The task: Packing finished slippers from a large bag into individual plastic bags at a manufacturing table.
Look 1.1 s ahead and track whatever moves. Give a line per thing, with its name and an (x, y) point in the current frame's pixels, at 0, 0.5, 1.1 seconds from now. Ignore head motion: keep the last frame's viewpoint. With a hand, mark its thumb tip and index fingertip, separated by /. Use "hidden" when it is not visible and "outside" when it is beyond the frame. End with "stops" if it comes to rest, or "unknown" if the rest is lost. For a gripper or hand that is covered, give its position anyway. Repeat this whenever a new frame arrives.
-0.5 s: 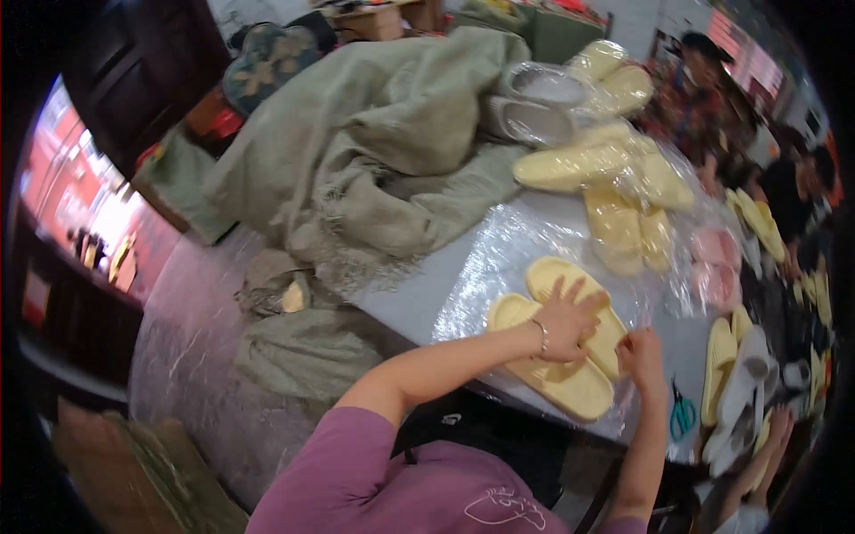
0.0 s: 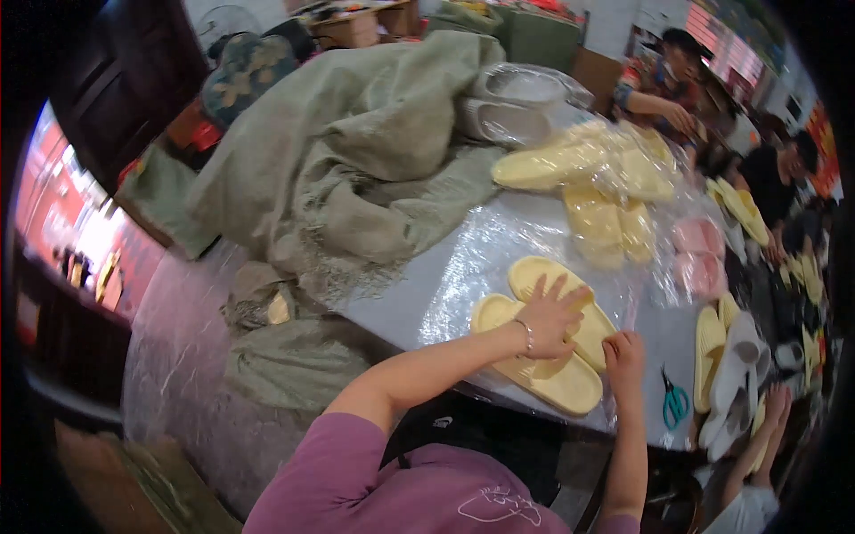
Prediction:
left hand: (571, 349)/(576, 319) (554, 335)/(569, 294) (564, 339)/(578, 295)
right hand: (608, 346)/(610, 347) (649, 371)/(653, 370) (669, 433)/(672, 438)

